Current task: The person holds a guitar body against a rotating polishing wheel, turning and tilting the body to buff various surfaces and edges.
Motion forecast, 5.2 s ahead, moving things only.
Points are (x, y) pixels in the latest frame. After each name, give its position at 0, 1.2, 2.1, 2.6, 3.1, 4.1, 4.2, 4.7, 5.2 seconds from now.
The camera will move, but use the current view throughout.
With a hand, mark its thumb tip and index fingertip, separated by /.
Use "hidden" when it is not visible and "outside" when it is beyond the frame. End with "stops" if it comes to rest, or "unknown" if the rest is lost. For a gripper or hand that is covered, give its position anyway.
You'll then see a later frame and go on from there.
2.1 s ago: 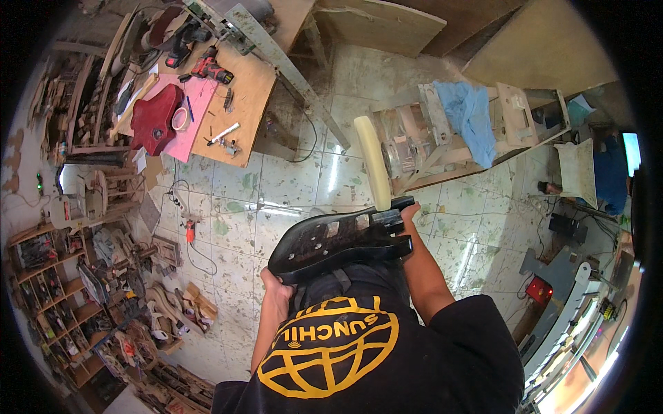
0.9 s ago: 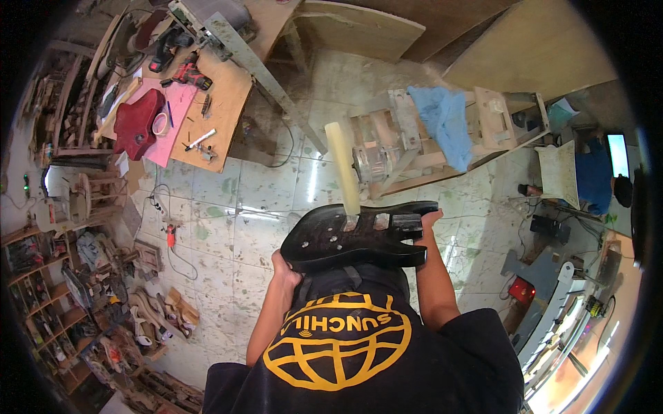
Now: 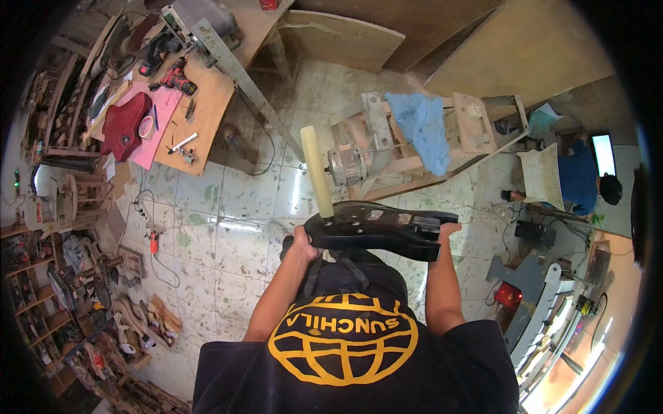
black guitar body: (375, 229) (390, 223) (360, 224) (380, 224) (373, 229) (313, 236) (306, 236) (284, 242) (262, 250)
left hand: (307, 225)/(324, 220) (318, 215)/(337, 214) (290, 223)/(305, 221) (309, 220)/(326, 218) (304, 223)/(322, 220) (246, 241)/(259, 235) (240, 243)/(252, 237) (217, 251)/(231, 244) (200, 263)/(212, 255)

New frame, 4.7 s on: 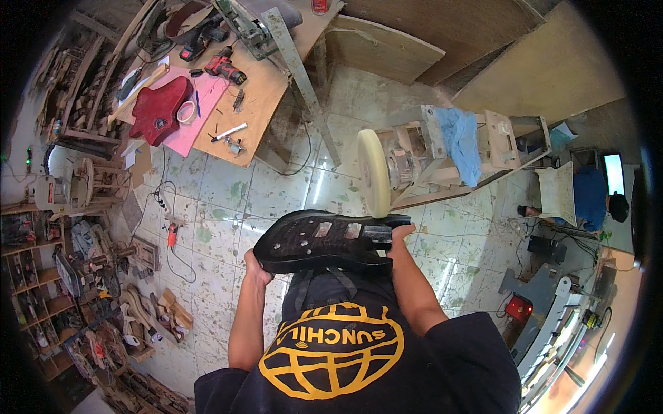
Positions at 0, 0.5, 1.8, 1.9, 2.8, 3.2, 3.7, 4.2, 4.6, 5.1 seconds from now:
black guitar body: (324, 241) (302, 249) (316, 249) (316, 250) (318, 249) (341, 242) (370, 243) (390, 244) (407, 240) (422, 242)
left hand: (257, 246)/(273, 240) (237, 257)/(250, 250) (248, 263)/(265, 254) (247, 264)/(264, 255) (252, 260)/(267, 252) (275, 250)/(291, 244) (304, 245)/(321, 240) (328, 241)/(344, 236) (345, 231)/(362, 227) (361, 226)/(377, 225)
right hand: (414, 223)/(401, 213) (393, 222)/(378, 210) (402, 219)/(389, 209) (401, 219)/(388, 209) (407, 221)/(393, 211) (432, 221)/(418, 213) (458, 227)/(445, 216) (477, 232)/(464, 219) (493, 241)/(481, 226) (502, 253)/(493, 237)

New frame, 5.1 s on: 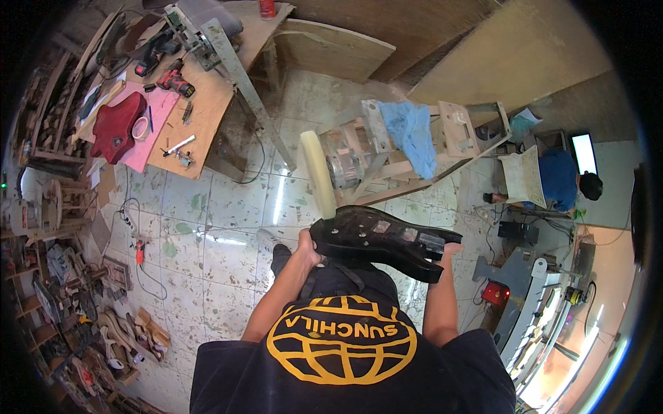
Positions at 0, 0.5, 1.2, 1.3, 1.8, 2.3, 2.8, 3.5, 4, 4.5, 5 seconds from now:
black guitar body: (378, 239) (355, 246) (322, 250) (324, 250) (356, 255) (375, 245) (389, 241) (373, 237) (363, 235) (349, 234) (331, 240)
left hand: (313, 229)/(329, 226) (287, 243)/(303, 239) (253, 256)/(268, 250) (256, 255)/(271, 249) (287, 247)/(302, 245) (313, 228)/(328, 228) (328, 221)/(344, 223) (307, 220)/(322, 222) (297, 224)/(310, 224) (283, 230)/(294, 230) (270, 238)/(283, 236)
right hand: (467, 242)/(455, 227) (450, 239)/(436, 225) (422, 226)/(406, 214) (425, 228)/(409, 216) (454, 248)/(441, 232) (467, 252)/(456, 236) (474, 252)/(465, 236) (461, 245)/(451, 229) (453, 238)/(443, 223) (443, 229)/(427, 213) (430, 228)/(416, 212)

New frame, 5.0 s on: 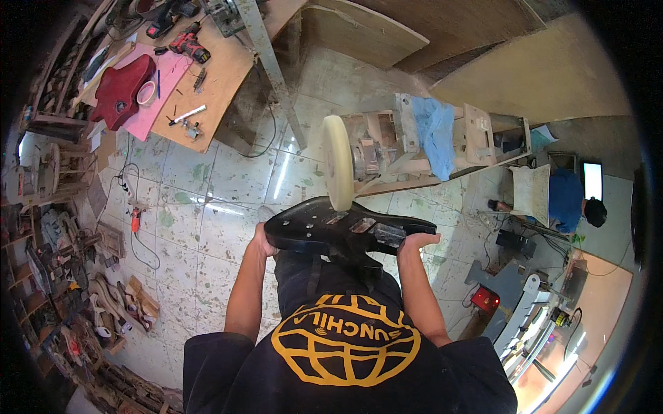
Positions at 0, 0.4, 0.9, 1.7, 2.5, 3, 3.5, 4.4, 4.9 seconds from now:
black guitar body: (340, 231) (328, 231) (357, 245) (365, 247) (299, 236) (261, 240) (211, 249) (199, 245) (226, 294)
left hand: (275, 221)/(289, 220) (263, 226)/(277, 225) (290, 228)/(307, 228) (298, 230)/(315, 231) (228, 238)/(244, 233) (188, 253)/(203, 245) (148, 287)/(169, 271) (176, 308)/(157, 271) (217, 367)/(193, 352)
right hand: (441, 233)/(428, 213) (437, 236)/(416, 215) (462, 262)/(449, 239) (468, 262)/(453, 241) (400, 221)/(384, 207) (358, 216)/(345, 202) (323, 183)/(299, 175) (360, 149)/(293, 150) (311, 181)/(261, 200)

